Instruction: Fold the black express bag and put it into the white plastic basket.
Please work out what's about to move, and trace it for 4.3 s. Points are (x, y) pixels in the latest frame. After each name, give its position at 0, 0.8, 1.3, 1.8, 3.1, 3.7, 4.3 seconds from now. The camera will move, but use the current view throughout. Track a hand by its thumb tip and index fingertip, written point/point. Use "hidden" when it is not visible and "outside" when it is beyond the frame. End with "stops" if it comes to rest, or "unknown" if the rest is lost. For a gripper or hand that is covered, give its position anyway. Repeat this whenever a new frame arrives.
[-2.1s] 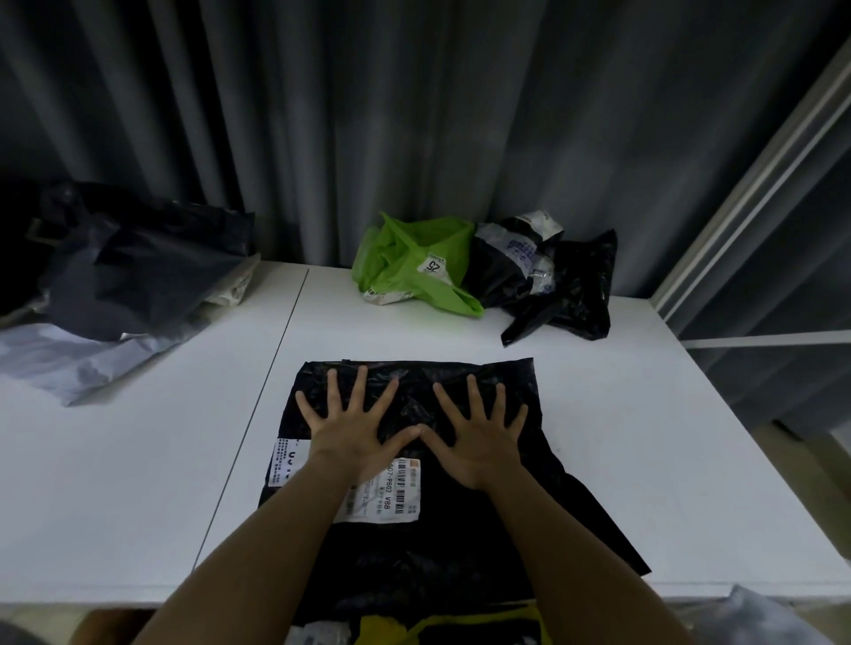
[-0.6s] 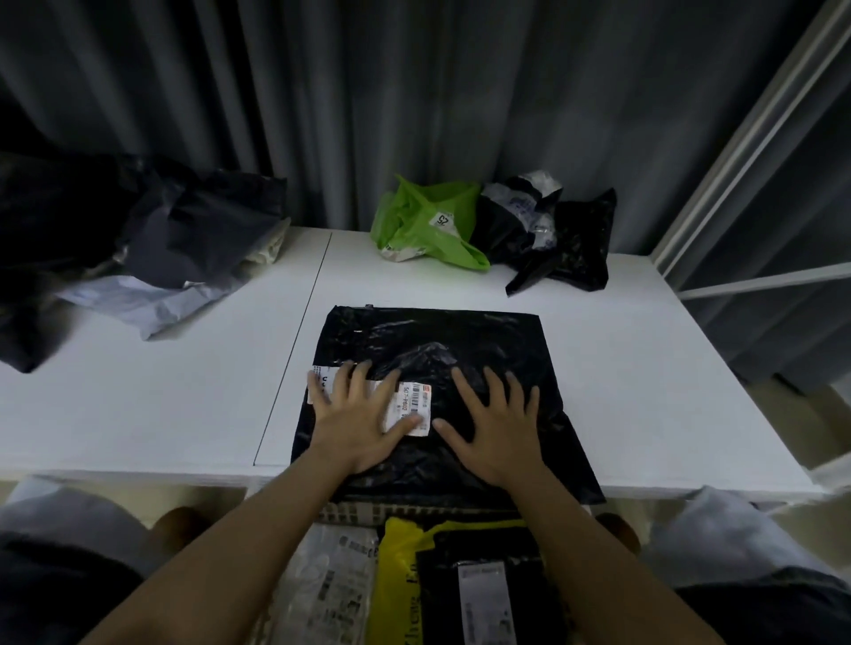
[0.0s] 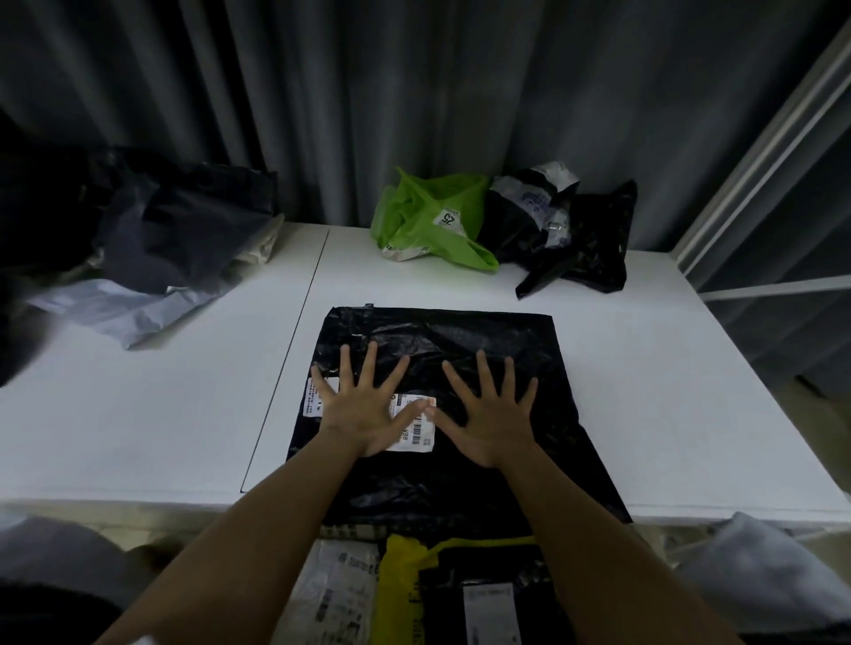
flat black express bag with white label: (443, 410) (424, 476) (430, 482) (448, 567) outside outside outside
left hand: (426, 401)/(406, 350) (332, 471)/(291, 452) (318, 448)/(301, 412) (335, 574)/(346, 498) outside/(446, 592) outside/(456, 591) (449, 619)/(437, 612)
right hand: (427, 411)/(446, 359) (483, 488)/(502, 465) (539, 461)/(560, 435) (556, 611)/(564, 522) outside/(476, 601) outside/(477, 608) (497, 626)/(502, 624)

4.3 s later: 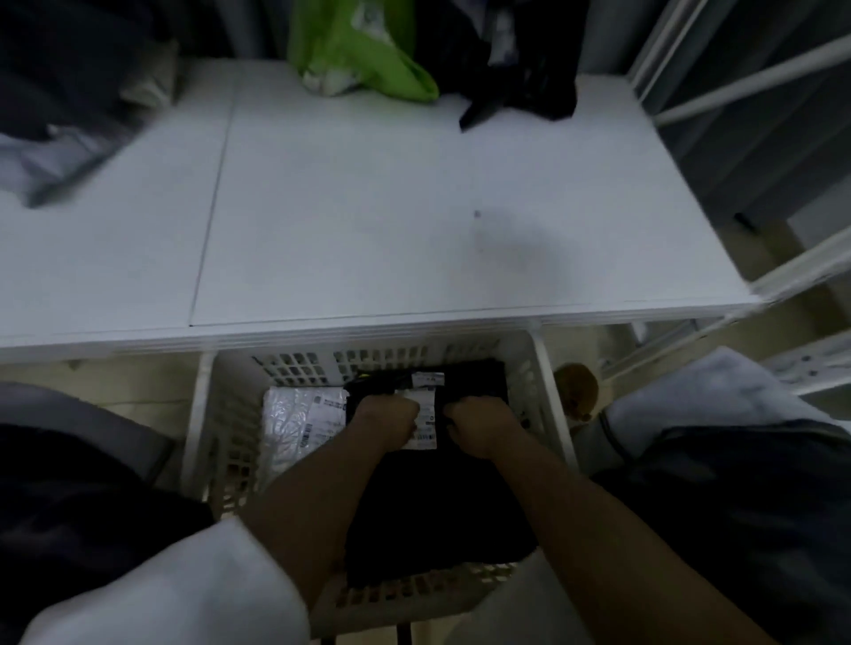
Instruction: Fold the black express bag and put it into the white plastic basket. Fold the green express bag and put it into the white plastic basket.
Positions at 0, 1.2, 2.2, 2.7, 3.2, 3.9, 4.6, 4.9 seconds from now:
flat black express bag with white label: (436, 468) hidden hidden (419, 398) stops
green express bag: (356, 43) (350, 9) (320, 80) (357, 148) (357, 196) (397, 207) (356, 207) (352, 237)
left hand: (409, 421)/(400, 419) (298, 19)/outside (231, 50)/outside (163, 87)/(166, 98) (186, 3)/(213, 27) (335, 96)/(321, 78) (294, 51)/(284, 68) (279, 91)/(294, 93)
right hand: (449, 419)/(455, 420) (366, 40)/outside (398, 92)/(389, 58) (412, 83)/(416, 66) (409, 91)/(413, 110) (378, 139)/(393, 90) (320, 67)/(346, 78) (327, 141)/(330, 119)

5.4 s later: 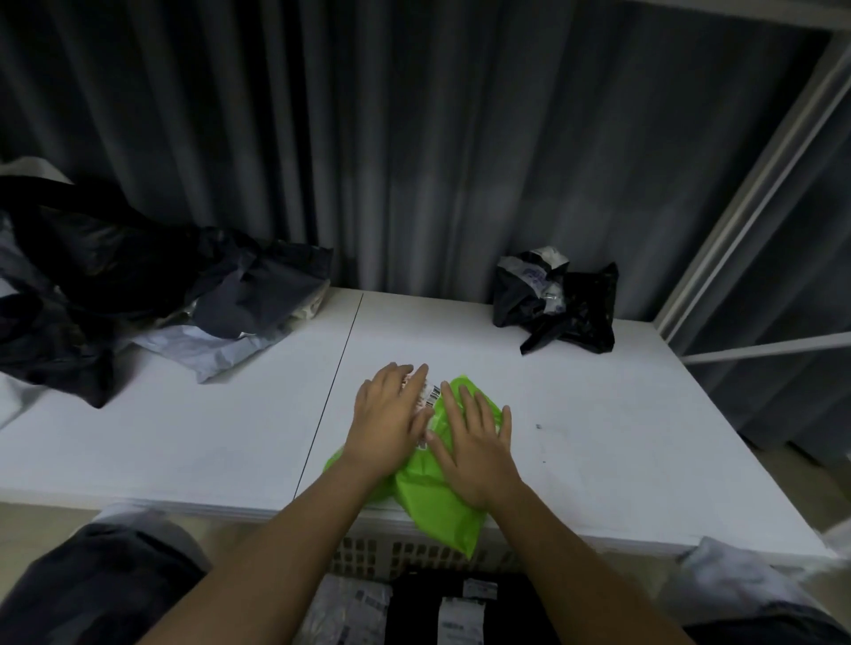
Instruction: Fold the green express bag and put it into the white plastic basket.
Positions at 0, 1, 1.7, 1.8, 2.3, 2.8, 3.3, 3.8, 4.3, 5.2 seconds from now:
green express bag: (425, 463) (429, 476) (396, 435) (412, 416) (432, 414) (421, 405) (416, 390) (435, 347) (431, 411) (425, 434)
left hand: (432, 405)/(421, 370) (430, 442)/(421, 399) (376, 397)/(353, 349) (384, 382)/(363, 336) (424, 338)/(419, 343) (377, 326)/(388, 326) (296, 303)/(304, 319) (292, 261)/(304, 276) (285, 433)/(306, 430) (420, 404)/(406, 369)
right hand: (431, 429)/(450, 380) (442, 452)/(452, 406) (459, 389)/(463, 384) (467, 363)/(473, 361) (441, 390)/(423, 378) (463, 342)/(466, 300) (546, 340)/(541, 343) (595, 292)/(590, 298) (541, 475)/(542, 478) (435, 417)/(443, 376)

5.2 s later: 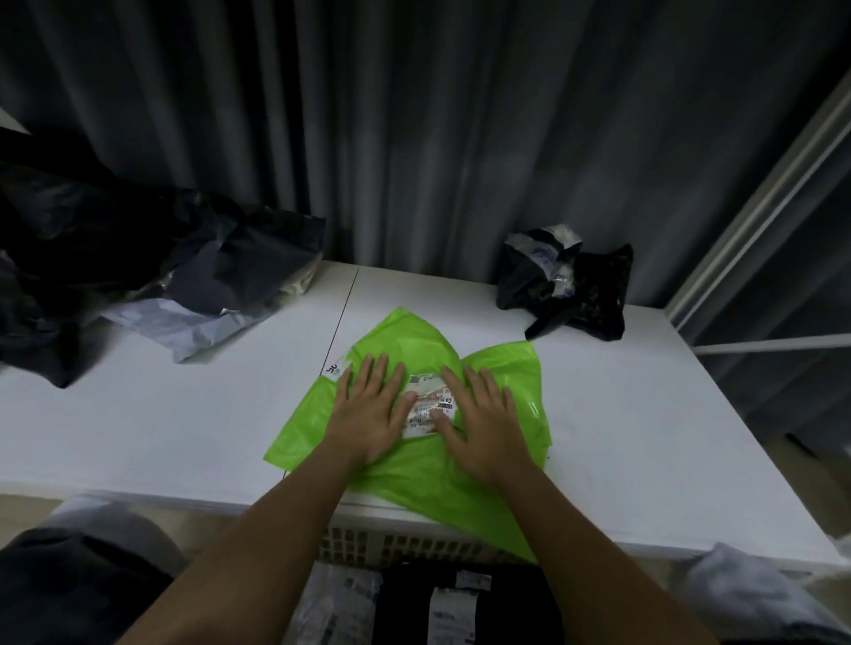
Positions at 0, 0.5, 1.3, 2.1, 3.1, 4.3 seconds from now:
green express bag: (423, 428) (422, 426) (446, 464) (434, 447) (436, 456) (431, 443)
left hand: (418, 397)/(404, 355) (413, 411)/(400, 369) (410, 337)/(424, 295) (369, 290)/(371, 293) (447, 413)/(432, 367) (436, 405)/(420, 370)
right hand: (434, 411)/(444, 364) (430, 427)/(445, 380) (510, 367)/(501, 350) (540, 358)/(529, 358) (449, 422)/(473, 381) (441, 413)/(456, 376)

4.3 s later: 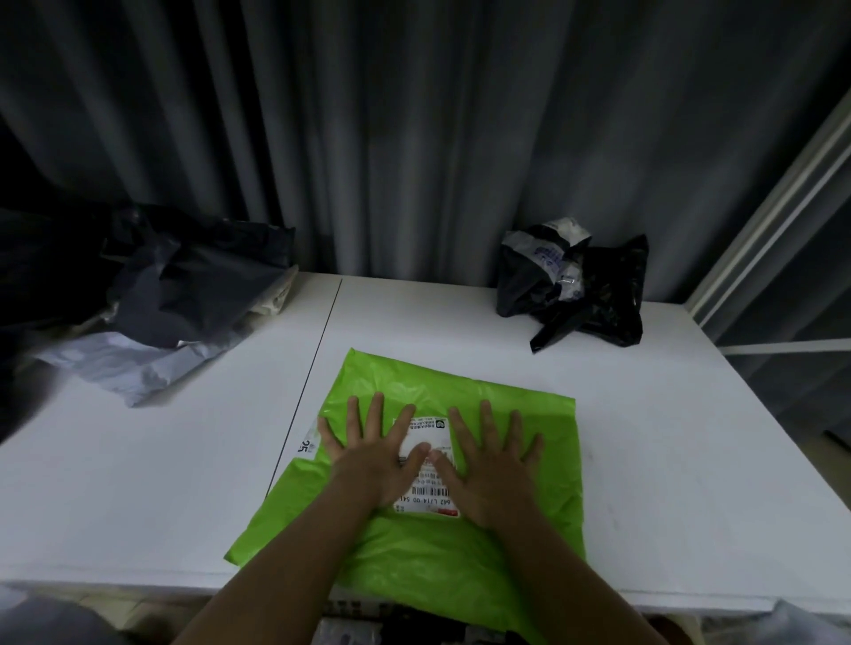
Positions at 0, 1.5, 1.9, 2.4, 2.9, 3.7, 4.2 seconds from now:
green express bag: (425, 485) (437, 472) (434, 480) (431, 479) (431, 477) (430, 491) (431, 492)
left hand: (430, 440)/(411, 396) (424, 479)/(422, 432) (412, 513)/(411, 445) (409, 509)/(406, 445) (381, 545)/(372, 472) (433, 425)/(422, 376) (431, 424)/(414, 380)
right hand: (435, 453)/(452, 402) (423, 491)/(435, 447) (414, 515)/(436, 452) (412, 515)/(433, 454) (440, 566)/(467, 506) (435, 431)/(455, 383) (442, 424)/(460, 382)

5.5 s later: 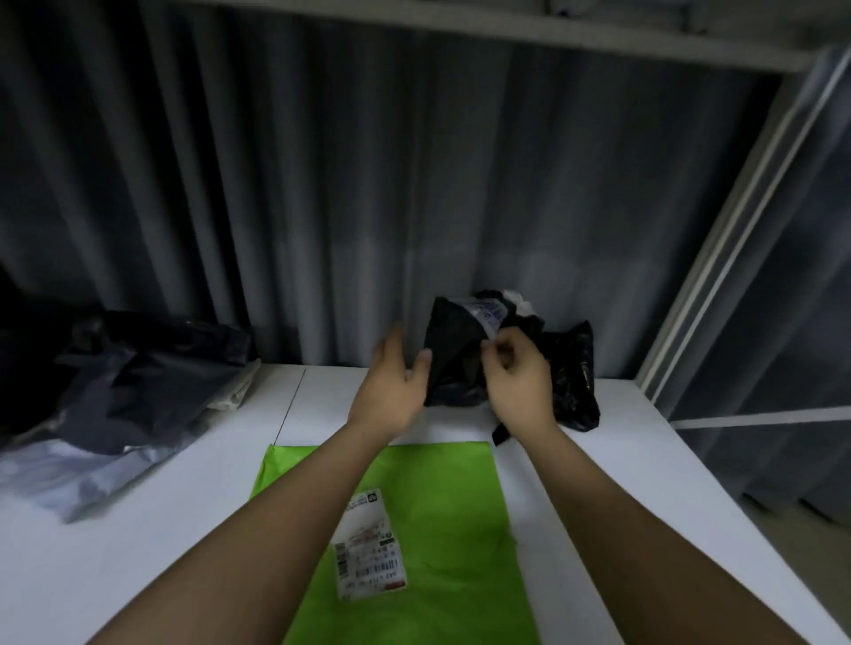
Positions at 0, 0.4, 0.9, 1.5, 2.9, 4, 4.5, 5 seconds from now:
dark gray bag with printed tape: (476, 346) (449, 436) (369, 531) (372, 449) (377, 607) (388, 601) (382, 585) (378, 604)
left hand: (425, 350)/(397, 318) (412, 470)/(428, 354) (317, 536)/(303, 526) (256, 443)/(271, 433) (373, 499)/(375, 457) (324, 503)/(309, 493) (304, 481)/(299, 479) (374, 574)/(368, 507)
right hand: (486, 344)/(488, 354) (438, 438)/(440, 438) (417, 615)/(454, 466) (489, 542)/(474, 502) (384, 530)/(394, 478) (469, 510)/(491, 491) (484, 501)/(482, 487) (371, 585)/(400, 512)

